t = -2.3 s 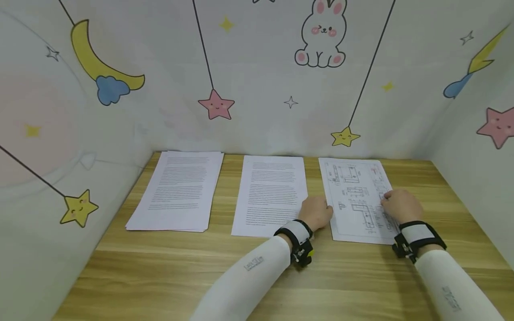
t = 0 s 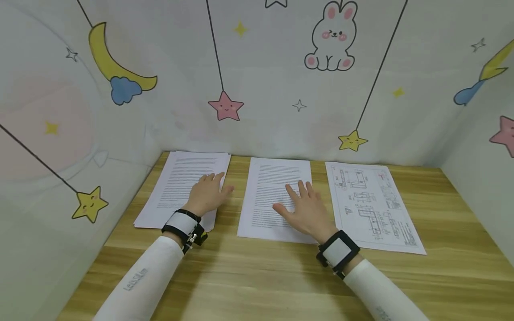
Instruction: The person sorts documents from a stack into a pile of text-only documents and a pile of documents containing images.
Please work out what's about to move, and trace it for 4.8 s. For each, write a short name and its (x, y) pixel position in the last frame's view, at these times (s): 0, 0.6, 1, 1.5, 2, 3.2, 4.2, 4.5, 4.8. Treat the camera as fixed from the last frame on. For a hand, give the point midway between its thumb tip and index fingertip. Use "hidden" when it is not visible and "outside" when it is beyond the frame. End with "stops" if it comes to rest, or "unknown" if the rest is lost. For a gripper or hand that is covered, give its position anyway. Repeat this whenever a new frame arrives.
printed text sheet: (184, 186) (184, 186) (184, 186) (184, 186) (191, 191) (196, 190) stops
left hand: (224, 179) (189, 183) (177, 188) (173, 191) (175, 192) (174, 191) (173, 194) stops
right hand: (276, 195) (252, 206) (239, 210) (224, 210) (212, 209) (206, 206) (222, 199) stops

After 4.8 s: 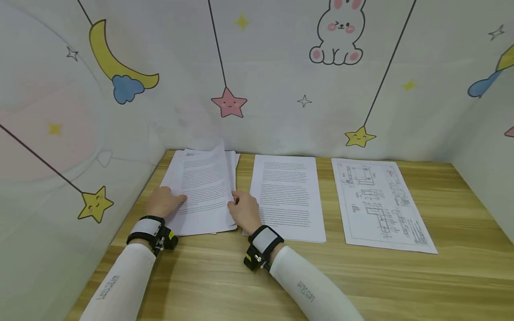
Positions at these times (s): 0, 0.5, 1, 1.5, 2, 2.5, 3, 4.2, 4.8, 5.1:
printed text sheet: (202, 190) (202, 188) (207, 189) (206, 191) (202, 186) (200, 186) (192, 174) (258, 176) (287, 187) (287, 190)
left hand: (174, 195) (174, 193) (173, 188) (175, 179) (169, 175) (176, 177) (165, 161) (230, 162) (254, 172) (256, 177)
right hand: (227, 195) (230, 200) (237, 201) (238, 203) (236, 201) (233, 200) (239, 176) (282, 170) (307, 182) (307, 186)

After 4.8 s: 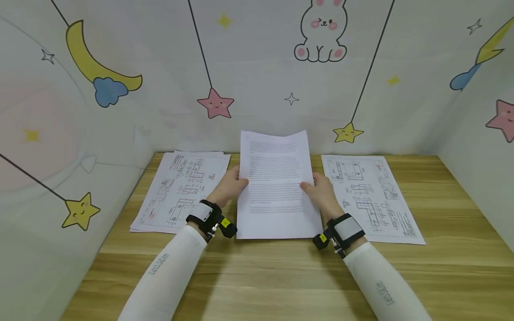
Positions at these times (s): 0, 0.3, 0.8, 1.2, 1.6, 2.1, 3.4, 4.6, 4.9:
left hand: (244, 172) (246, 177) (247, 182) (245, 184) (245, 186) (244, 188) (185, 174) (171, 189) (175, 189)
right hand: (297, 180) (297, 184) (300, 186) (300, 187) (300, 187) (301, 189) (275, 184) (245, 188) (241, 191)

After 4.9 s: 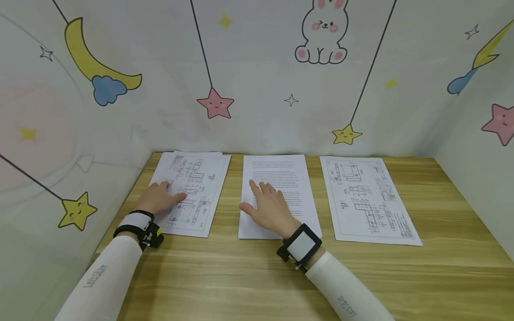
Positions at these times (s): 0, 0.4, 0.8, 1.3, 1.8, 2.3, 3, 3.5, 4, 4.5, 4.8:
technical drawing sheet: (188, 193) (193, 193) (194, 193) (194, 193) (192, 194) (192, 194) (190, 193) (193, 179) (212, 174) (237, 177) (255, 177)
left hand: (173, 189) (177, 189) (174, 188) (173, 190) (166, 191) (164, 190) (166, 179) (166, 166) (182, 164) (206, 168) (222, 172)
right hand: (241, 192) (220, 200) (203, 207) (200, 223) (200, 224) unknown

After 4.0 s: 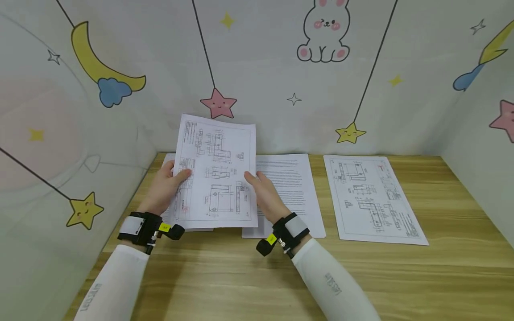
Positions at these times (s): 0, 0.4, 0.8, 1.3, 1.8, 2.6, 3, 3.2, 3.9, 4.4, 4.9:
technical drawing sheet: (214, 173) (239, 176) (258, 176) (291, 174) (313, 172) (350, 183) (361, 187) (364, 189) (365, 195) (365, 196) (368, 199)
left hand: (185, 164) (209, 168) (225, 172) (258, 176) (278, 182) (311, 193) (323, 198) (327, 200) (329, 206) (329, 206) (315, 182)
right hand: (248, 171) (264, 174) (282, 173) (315, 173) (338, 173) (375, 180) unknown

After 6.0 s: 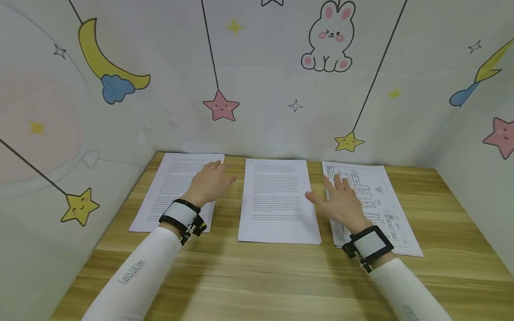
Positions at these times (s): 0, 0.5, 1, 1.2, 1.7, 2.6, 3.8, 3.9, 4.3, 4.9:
left hand: (229, 171) (199, 177) (177, 184) (170, 186) (169, 192) (176, 195) stops
right hand: (310, 184) (283, 188) unknown

